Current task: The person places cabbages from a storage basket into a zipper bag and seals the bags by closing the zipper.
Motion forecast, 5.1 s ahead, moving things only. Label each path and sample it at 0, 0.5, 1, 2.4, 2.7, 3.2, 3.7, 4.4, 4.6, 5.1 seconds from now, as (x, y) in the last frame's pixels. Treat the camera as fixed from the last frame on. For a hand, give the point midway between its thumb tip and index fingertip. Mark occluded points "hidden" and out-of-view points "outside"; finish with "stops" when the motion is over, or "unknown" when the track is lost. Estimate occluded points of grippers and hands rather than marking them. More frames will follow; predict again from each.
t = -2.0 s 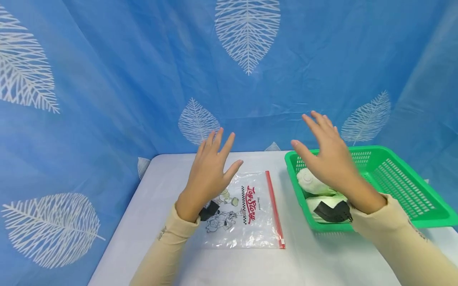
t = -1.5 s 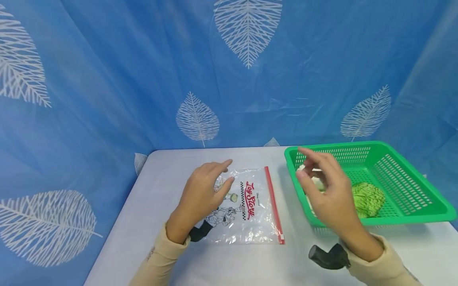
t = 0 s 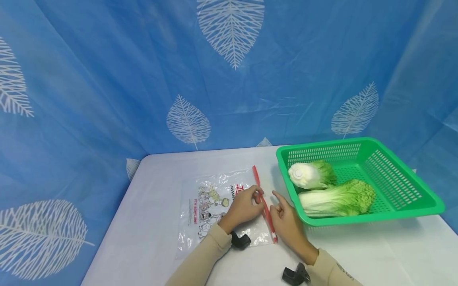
clear printed zipper bag with red zipper: (225, 208) (220, 209) (222, 210) (225, 201) (226, 200) (227, 199) (226, 200) (234, 205) (231, 204) (229, 203)
left hand: (265, 201) (263, 198) (264, 198) (253, 185) (249, 182) (251, 183) (252, 184) (254, 185) (252, 184) (250, 182)
right hand: (274, 199) (266, 203) (268, 204) (269, 200) (269, 201) (270, 200) (270, 201) (274, 199) (274, 201) (292, 205)

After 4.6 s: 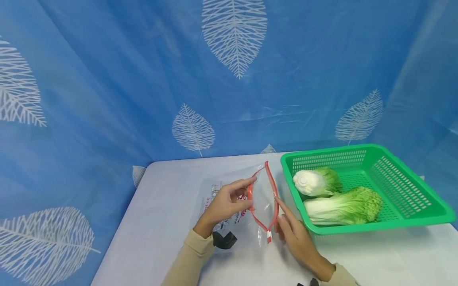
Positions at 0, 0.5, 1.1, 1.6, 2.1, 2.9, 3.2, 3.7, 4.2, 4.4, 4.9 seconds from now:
clear printed zipper bag with red zipper: (236, 211) (234, 209) (234, 209) (232, 208) (232, 208) (232, 207) (227, 206) (218, 204) (203, 201) (200, 202) (199, 202)
napa cabbage with darker green leaves: (316, 182) (316, 182) (316, 182) (314, 181) (314, 181) (304, 175) (287, 190) (264, 224) (257, 218) (252, 217) (253, 217)
left hand: (257, 191) (255, 189) (254, 190) (253, 189) (254, 190) (253, 188) (247, 188) (238, 188) (234, 190) stops
right hand: (279, 208) (297, 212) (311, 174) (303, 183) (301, 180) (289, 167) (275, 168) (249, 200) (251, 197) (254, 205) (259, 215)

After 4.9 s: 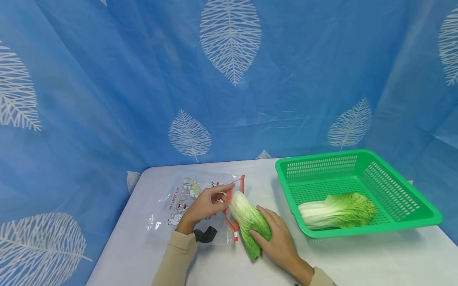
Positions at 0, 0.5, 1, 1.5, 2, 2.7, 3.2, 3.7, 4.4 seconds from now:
clear printed zipper bag with red zipper: (196, 207) (202, 206) (205, 205) (201, 206) (202, 208) (201, 207) (205, 206) (202, 203) (205, 209)
napa cabbage with darker green leaves: (250, 222) (251, 219) (245, 222) (238, 217) (235, 217) (237, 218) (237, 218) (236, 213) (229, 210)
left hand: (234, 196) (236, 196) (236, 197) (236, 195) (235, 197) (237, 199) (240, 199) (240, 196) (226, 187)
right hand: (256, 219) (258, 215) (251, 216) (242, 206) (246, 209) (248, 217) (250, 216) (247, 206) (249, 200)

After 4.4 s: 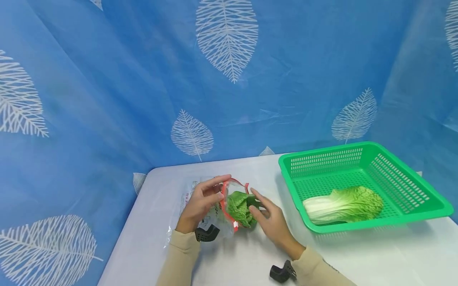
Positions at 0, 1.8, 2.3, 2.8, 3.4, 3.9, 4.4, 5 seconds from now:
clear printed zipper bag with red zipper: (210, 209) (243, 177) (227, 161) (200, 167) (204, 190) (213, 208) (215, 214) (215, 214)
napa cabbage with darker green leaves: (233, 209) (244, 175) (226, 167) (200, 169) (203, 190) (215, 199) stops
left hand: (229, 187) (219, 146) (202, 125) (179, 126) (201, 161) (245, 188) (255, 203) (254, 203)
right hand: (253, 199) (253, 132) (247, 125) (229, 145) (233, 185) (262, 208) (267, 229) (317, 189)

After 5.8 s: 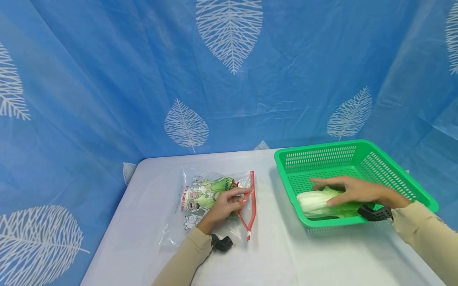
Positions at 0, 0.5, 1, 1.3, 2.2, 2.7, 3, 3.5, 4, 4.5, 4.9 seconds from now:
clear printed zipper bag with red zipper: (210, 208) (210, 208) (211, 207) (211, 208) (210, 208) (210, 207) (209, 208) (208, 207) (206, 203) (207, 198) (206, 197)
napa cabbage with darker green leaves: (213, 192) (213, 192) (213, 192) (213, 192) (213, 192) (213, 192) (213, 192) (213, 192) (209, 189) (207, 188) (203, 186)
napa cabbage with pale green leaves: (333, 203) (333, 203) (333, 200) (333, 193) (289, 170) (261, 214) (263, 224) (266, 229) (265, 229) (257, 215) (255, 209)
left hand: (249, 198) (250, 198) (250, 199) (250, 201) (251, 201) (248, 199) (249, 200) (247, 197) (242, 190) (237, 184) (232, 182)
right hand: (323, 191) (321, 199) (321, 196) (322, 185) (285, 157) (259, 193) (259, 206) (265, 212) (262, 212) (248, 206) (241, 207)

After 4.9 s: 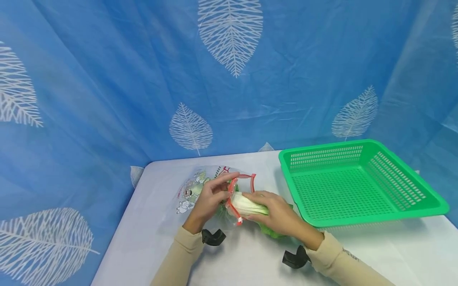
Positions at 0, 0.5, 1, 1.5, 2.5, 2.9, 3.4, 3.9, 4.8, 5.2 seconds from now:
clear printed zipper bag with red zipper: (211, 199) (207, 200) (208, 201) (208, 201) (207, 200) (206, 199) (209, 195) (209, 200) (217, 194) (219, 186)
napa cabbage with darker green leaves: (208, 188) (205, 188) (205, 190) (205, 190) (204, 189) (204, 189) (206, 184) (205, 188) (214, 179) (220, 173)
napa cabbage with pale green leaves: (259, 211) (257, 214) (257, 213) (251, 219) (245, 218) (241, 209) (245, 201) (243, 211) (247, 201) (248, 200)
left hand: (236, 184) (238, 187) (239, 187) (241, 190) (239, 187) (241, 187) (241, 187) (243, 190) (247, 191) (239, 184)
right hand: (245, 209) (242, 206) (244, 212) (242, 216) (258, 217) (253, 206) (258, 201) (255, 207) (258, 195) (260, 197)

